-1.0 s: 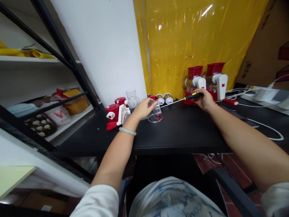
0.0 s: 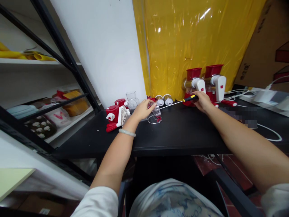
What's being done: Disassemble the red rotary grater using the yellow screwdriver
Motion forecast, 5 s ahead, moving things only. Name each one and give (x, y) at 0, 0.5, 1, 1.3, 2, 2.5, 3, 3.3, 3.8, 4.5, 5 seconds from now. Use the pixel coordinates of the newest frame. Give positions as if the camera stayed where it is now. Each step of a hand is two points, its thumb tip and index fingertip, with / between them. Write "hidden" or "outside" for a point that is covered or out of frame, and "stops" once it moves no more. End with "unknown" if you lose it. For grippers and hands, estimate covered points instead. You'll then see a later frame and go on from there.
yellow and black screwdriver: (184, 101) (183, 102) (183, 101) (183, 101) (183, 102) (183, 101) (183, 100) (184, 99) (184, 98) (184, 96) (187, 91)
clear plastic grater housing: (154, 113) (154, 114) (154, 113) (154, 113) (154, 113) (154, 113) (154, 112) (154, 111) (154, 110) (154, 110) (153, 103)
left hand: (156, 104)/(154, 104) (156, 104)/(154, 104) (156, 105)/(154, 104) (156, 104)/(154, 104) (157, 105)/(154, 104) (156, 105)/(155, 104) (158, 112)/(153, 103) (158, 113)/(153, 104) (157, 112)/(152, 103) (156, 110)/(152, 103) (156, 108)/(151, 96)
right hand: (192, 93)/(195, 93) (193, 91)/(193, 97) (194, 94)/(193, 92) (192, 91)/(193, 96) (191, 93)/(192, 98) (193, 95)/(192, 93) (193, 93)/(193, 94) (192, 90)/(195, 94) (193, 89)/(196, 91) (196, 86)/(196, 89) (204, 78)/(201, 84)

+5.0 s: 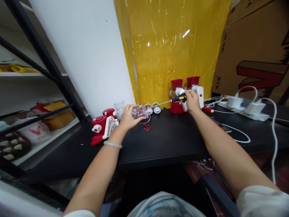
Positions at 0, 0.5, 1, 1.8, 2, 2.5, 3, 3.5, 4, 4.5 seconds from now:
clear plastic grater housing: (140, 113) (134, 109) (133, 108) (136, 110) stops
left hand: (144, 117)/(138, 107) (141, 115)/(132, 104) (137, 112)/(139, 109) (139, 114)/(143, 111) (138, 113)/(142, 110) stops
right hand: (184, 89)/(183, 94) (183, 91)/(182, 94) (182, 93)/(182, 96) (183, 96)/(185, 96) (186, 92)/(184, 97) (185, 92)/(183, 97) (184, 93)/(184, 96) (184, 93)/(183, 96) (183, 95)/(183, 96) (182, 95)/(184, 96)

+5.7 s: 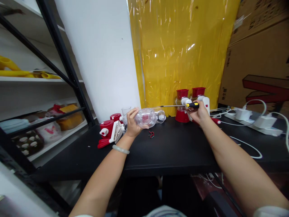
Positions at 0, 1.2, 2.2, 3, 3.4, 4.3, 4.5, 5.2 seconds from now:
yellow and black screwdriver: (186, 105) (184, 105) (182, 106) (181, 105) (178, 106) (181, 106) stops
clear plastic grater housing: (144, 118) (142, 112) (140, 112) (140, 112) (139, 112) (141, 113) stops
left hand: (149, 127)/(138, 110) (144, 118)/(150, 113) (143, 117)/(148, 111) (143, 117)/(148, 111) (142, 117)/(146, 111) (144, 119)/(150, 114) stops
right hand: (195, 97)/(195, 103) (198, 97)/(199, 101) (192, 100)/(194, 103) (191, 99)/(193, 102) (191, 99)/(189, 104) (193, 101)/(192, 102) (196, 97)/(191, 104) (191, 99)/(190, 103)

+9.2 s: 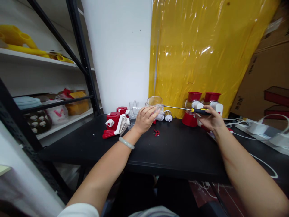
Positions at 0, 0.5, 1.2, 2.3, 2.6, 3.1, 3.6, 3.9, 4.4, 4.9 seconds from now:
yellow and black screwdriver: (192, 110) (190, 110) (189, 111) (187, 113) (188, 111) (189, 112) (188, 111) (187, 111) (191, 102) (184, 104)
clear plastic grater housing: (151, 110) (150, 109) (150, 109) (149, 109) (149, 108) (150, 109) (150, 108) (148, 107) (159, 115) (164, 114)
left hand: (152, 116)/(160, 111) (151, 115)/(158, 110) (152, 114)/(158, 110) (152, 114)/(158, 110) (151, 114)/(158, 110) (151, 115)/(158, 111) (151, 114)/(157, 110) (149, 112)/(157, 108) (159, 120)/(166, 122) (162, 121)/(173, 123)
right hand: (204, 108)/(206, 107) (200, 109)/(202, 109) (198, 111)/(201, 109) (196, 109)/(194, 114) (197, 112)/(199, 109) (202, 105)/(197, 111) (196, 112)/(197, 109) (193, 113)/(193, 114) (197, 105)/(196, 110) (187, 108)/(186, 112)

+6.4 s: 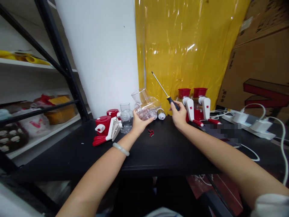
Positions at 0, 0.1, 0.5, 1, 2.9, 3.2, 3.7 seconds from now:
yellow and black screwdriver: (168, 96) (171, 99) (167, 111) (166, 113) (164, 113) stops
clear plastic grater housing: (145, 105) (143, 103) (128, 102) (125, 102) (123, 103) (123, 103) hidden
left hand: (153, 118)/(141, 108) (151, 116)/(139, 108) (137, 107)/(129, 107) (134, 107)/(126, 108) stops
right hand: (171, 103)/(171, 103) (173, 105)/(173, 104) (172, 115)/(171, 112) (171, 114)/(170, 115) (173, 112)/(174, 115) (172, 114)/(174, 112) (170, 117)/(171, 113)

